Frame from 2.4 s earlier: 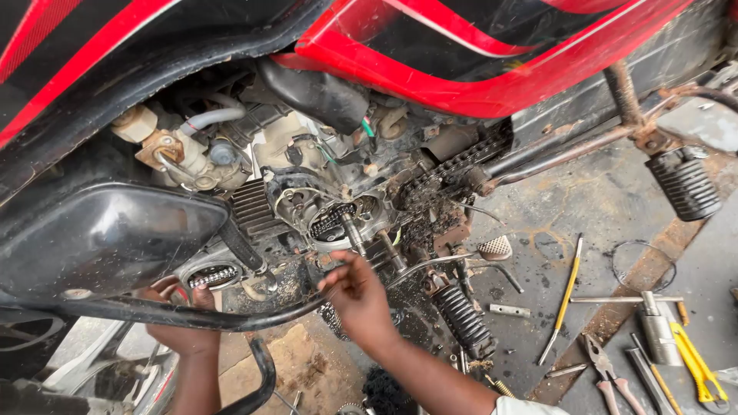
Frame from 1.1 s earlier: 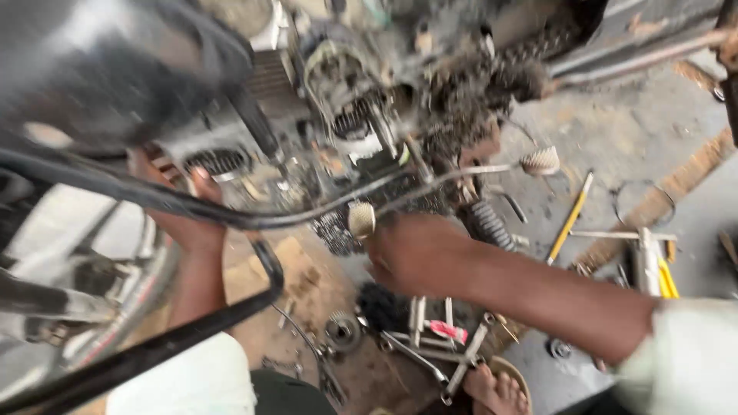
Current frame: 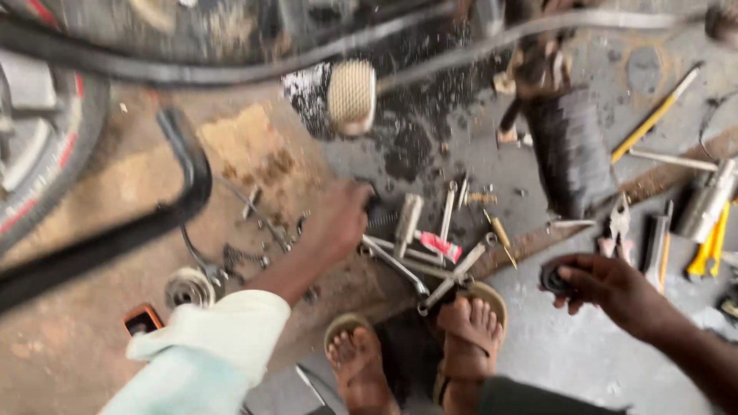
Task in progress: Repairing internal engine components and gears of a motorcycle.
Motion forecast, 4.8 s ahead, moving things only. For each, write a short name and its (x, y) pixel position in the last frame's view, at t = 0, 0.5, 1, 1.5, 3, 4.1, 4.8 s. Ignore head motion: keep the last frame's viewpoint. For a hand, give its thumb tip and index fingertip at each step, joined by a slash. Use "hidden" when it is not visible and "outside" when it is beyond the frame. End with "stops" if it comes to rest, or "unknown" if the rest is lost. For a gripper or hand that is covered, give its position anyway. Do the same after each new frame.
small black rubber roller wheel: (558, 277) (518, 377) hidden hidden hidden hidden hidden
black cleaning rag: (372, 207) (354, 389) outside outside hidden hidden outside
left hand: (356, 224)/(367, 204) (305, 278)/(328, 222) outside outside unknown
right hand: (568, 270)/(552, 270) (384, 377)/(352, 346) outside outside unknown

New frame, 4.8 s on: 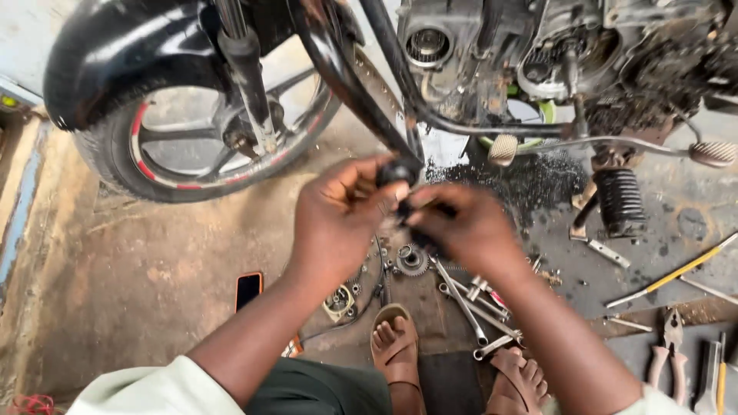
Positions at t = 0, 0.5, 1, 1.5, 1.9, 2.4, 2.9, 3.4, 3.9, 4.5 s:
small black rubber roller wheel: (395, 175) (392, 178) (415, 197) (386, 162) (398, 174) (413, 189) (379, 149) (384, 166) (389, 182) (379, 199)
black cleaning rag: (424, 228) (417, 181) (458, 172) (372, 292) (409, 169) (461, 179) (395, 252) (396, 163) (412, 170) (396, 188)
left hand: (400, 192)/(397, 165) (393, 193)/(390, 179) (415, 222)/(401, 206) (381, 176)/(363, 161) (402, 207)/(395, 199) (415, 207)/(415, 180) (366, 158)/(379, 113) (402, 186)/(417, 198) (386, 204)/(399, 157) (395, 215)/(401, 211)
right hand: (413, 218)/(414, 205) (413, 221)/(406, 206) (449, 186)/(452, 165) (383, 267)/(376, 262) (437, 205)/(430, 189) (469, 172)/(460, 152) (408, 252)/(391, 249) (411, 204)/(405, 187) (444, 190)/(436, 168) (401, 205)/(392, 170)

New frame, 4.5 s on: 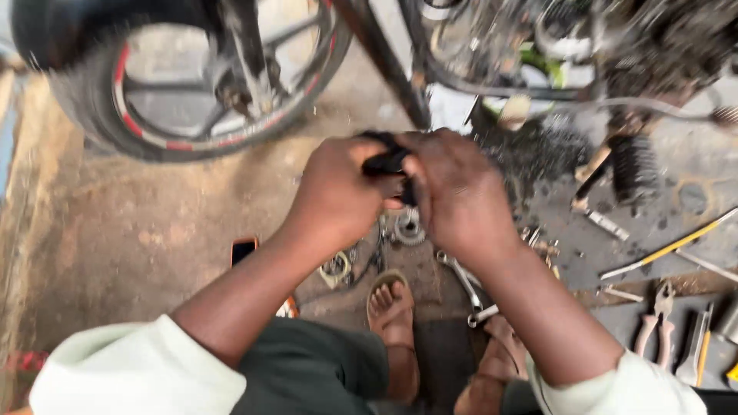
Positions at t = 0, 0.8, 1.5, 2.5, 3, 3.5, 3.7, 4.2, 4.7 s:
small black rubber roller wheel: (381, 165) (392, 177) (393, 194) hidden hidden hidden (574, 218) (572, 95) (550, 72)
black cleaning rag: (398, 156) (411, 179) (429, 210) (428, 326) (428, 326) hidden hidden hidden hidden
left hand: (397, 182)/(403, 178) (404, 198)/(387, 188) (393, 204)/(387, 194) (442, 310)/(441, 304) unknown
right hand: (405, 169)/(397, 132) (396, 164)/(405, 181) (441, 184)/(425, 204) unknown

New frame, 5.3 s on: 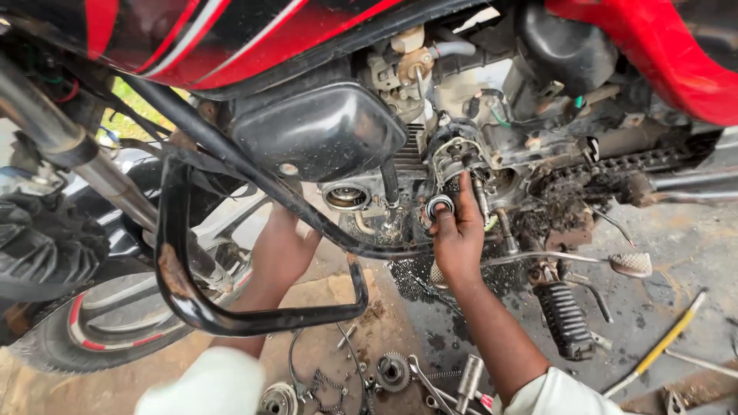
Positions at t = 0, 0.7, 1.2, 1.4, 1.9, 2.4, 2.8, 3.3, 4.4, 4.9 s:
left hand: (329, 221)/(295, 201) (318, 344)/(320, 332) (311, 239)/(343, 196) (320, 229)/(353, 194) (324, 238)/(336, 199) (317, 227)/(321, 194) (334, 202)/(298, 173) (329, 188)/(296, 154) (320, 201)/(301, 157) (337, 205)/(301, 156)
right hand: (439, 206)/(464, 172) (438, 210)/(456, 172) (433, 215)/(449, 176) (433, 214)/(447, 178) (349, 221)/(351, 193) (356, 220)/(357, 193) (335, 212)/(342, 196) (343, 220)/(340, 195) (338, 209)/(340, 202) (341, 216)/(343, 203)

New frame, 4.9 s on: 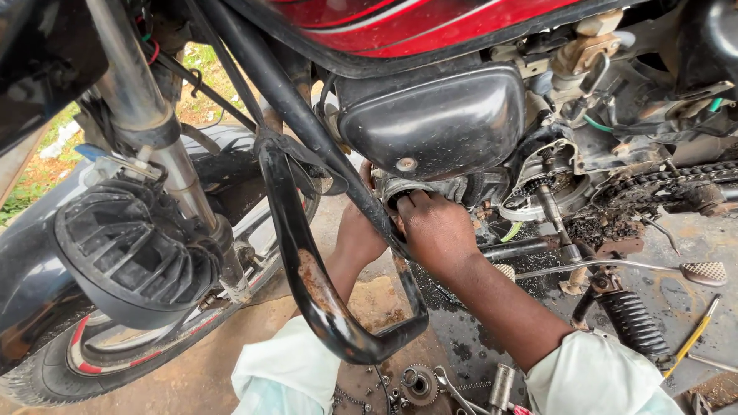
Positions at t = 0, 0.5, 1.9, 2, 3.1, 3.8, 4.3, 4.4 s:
small black rubber roller wheel: hidden hidden hidden hidden (413, 279) (472, 257) (512, 243) (522, 239)
left hand: (397, 213)/(360, 157) (396, 207)/(367, 161) (406, 216)/(363, 167) (407, 215)/(365, 165) (424, 221)/(371, 161) (406, 216)/(378, 165) (405, 197)/(378, 177) (402, 194)/(375, 168)
right hand: (408, 226)/(411, 211) (408, 224)/(409, 211) (426, 267)/(424, 205) (424, 265)/(419, 208) (394, 280)/(411, 205) (402, 274)/(410, 198) (510, 243)/(508, 238) (516, 238)/(524, 217)

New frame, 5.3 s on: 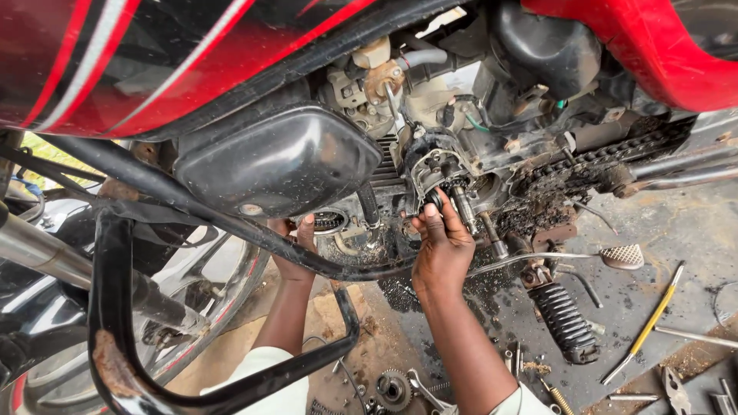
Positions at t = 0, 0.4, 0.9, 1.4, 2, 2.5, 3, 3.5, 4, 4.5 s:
left hand: (311, 216)/(294, 207) (310, 216)/(296, 204) (306, 212)/(292, 201) (308, 207)/(282, 188) (308, 205)/(294, 188) (309, 214)/(293, 194) (309, 217)/(294, 198) (321, 219)/(282, 195) (326, 216)/(289, 188) (325, 214)/(305, 216)
right hand: (430, 209)/(437, 190) (440, 202)/(446, 189) (424, 218)/(446, 187) (429, 211)/(432, 186) (454, 179)/(399, 181) (444, 176)/(412, 178) (435, 297)/(438, 219) (408, 222)/(416, 210) (408, 212)/(432, 200) (406, 405)/(405, 396)

